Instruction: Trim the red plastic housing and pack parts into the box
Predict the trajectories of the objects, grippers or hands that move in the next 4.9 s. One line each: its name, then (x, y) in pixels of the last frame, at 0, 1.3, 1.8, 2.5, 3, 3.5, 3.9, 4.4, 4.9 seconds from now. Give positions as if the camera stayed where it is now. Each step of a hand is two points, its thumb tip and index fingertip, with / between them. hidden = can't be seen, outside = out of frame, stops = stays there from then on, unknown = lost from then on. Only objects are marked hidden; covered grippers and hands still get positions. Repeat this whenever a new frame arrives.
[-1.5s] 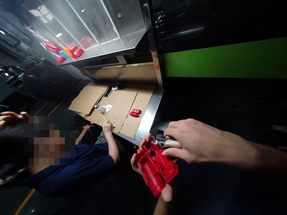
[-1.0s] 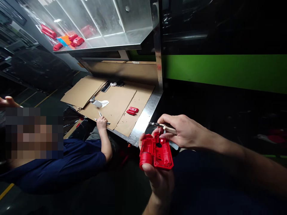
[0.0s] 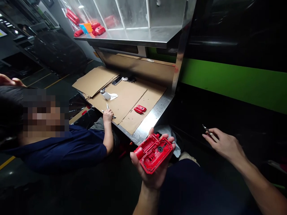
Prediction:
red plastic housing: (153, 153) (191, 115) (136, 114) (102, 108) stops
red plastic housing: (140, 109) (140, 109) (140, 109) (140, 109) (161, 122) (183, 137) (189, 138) (184, 135) (194, 141)
white-handled cutting pliers: (210, 134) (204, 109) (181, 113) (191, 115) (204, 117) (235, 138) (245, 141) (253, 138) (240, 129)
left hand: (128, 152)/(152, 131) (168, 117)/(186, 100) (123, 106)/(147, 105) (100, 95)/(104, 94) (163, 113)/(159, 104) (224, 145)/(189, 112) (250, 150)/(212, 111) (234, 147)/(198, 114) (259, 155)/(211, 119)
right hand: (205, 135)/(208, 134) (203, 111)/(202, 111) (179, 114)/(181, 116) unknown

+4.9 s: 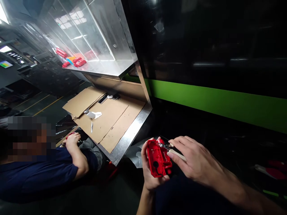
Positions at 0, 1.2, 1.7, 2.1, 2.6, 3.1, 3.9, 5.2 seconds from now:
red plastic housing: (158, 158) (164, 161) (172, 173) (153, 164) (160, 167) (155, 170) (157, 170) (157, 167)
white-handled cutting pliers: (171, 150) (169, 150) (175, 149) (200, 127) (188, 153) (159, 173) (158, 171) (159, 166)
left hand: (167, 179)/(147, 142) (181, 175)/(155, 148) (183, 191)/(164, 150) (137, 166)/(149, 147) (136, 161)/(160, 149) (138, 162)/(161, 157) (141, 162)/(163, 159) (142, 156)/(164, 153)
right hand: (171, 152)/(168, 145) (169, 153)/(173, 155) (172, 154)/(172, 153) (193, 131)/(198, 126) (185, 162)/(183, 142) (156, 180)/(155, 160) (154, 176)/(157, 160) (155, 171)/(161, 157)

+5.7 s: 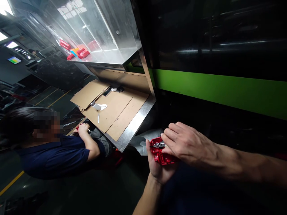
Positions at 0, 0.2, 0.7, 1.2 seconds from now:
red plastic housing: (163, 151) (167, 150) (172, 154) (155, 146)
white-handled cutting pliers: (164, 145) (169, 145) (176, 144) (238, 117)
left hand: (149, 138)/(170, 137) (151, 139)/(171, 134) (165, 153)/(172, 133) (137, 142)/(150, 130)
right hand: (162, 148)/(166, 141) (168, 149)/(171, 140) (169, 149)/(170, 150) (222, 113)/(224, 108)

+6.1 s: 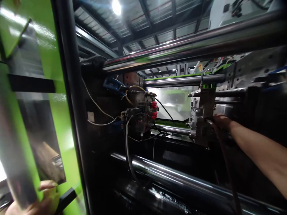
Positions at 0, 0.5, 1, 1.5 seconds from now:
green sliding machine door: hidden (44, 128) (41, 182) (46, 166)
right hand: (207, 108)/(207, 112) (264, 105)/(241, 107) outside outside

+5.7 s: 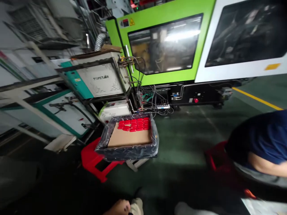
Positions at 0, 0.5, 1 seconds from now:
left hand: (131, 211)/(130, 211) (123, 150)/(125, 150) (124, 127)/(121, 125)

